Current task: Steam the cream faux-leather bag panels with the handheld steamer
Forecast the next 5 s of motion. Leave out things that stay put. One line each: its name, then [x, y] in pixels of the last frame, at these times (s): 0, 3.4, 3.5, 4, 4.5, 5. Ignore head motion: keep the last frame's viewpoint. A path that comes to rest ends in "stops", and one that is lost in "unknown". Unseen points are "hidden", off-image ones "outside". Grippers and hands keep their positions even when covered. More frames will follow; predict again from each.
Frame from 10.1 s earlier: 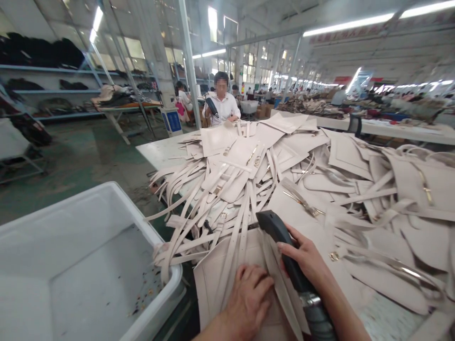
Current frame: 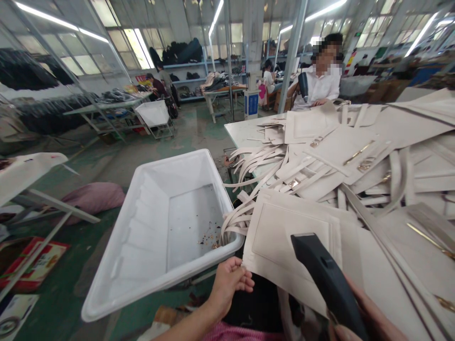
cream faux-leather bag panel with straps: [295, 242] hidden outside [408, 287] [392, 286] [400, 294]

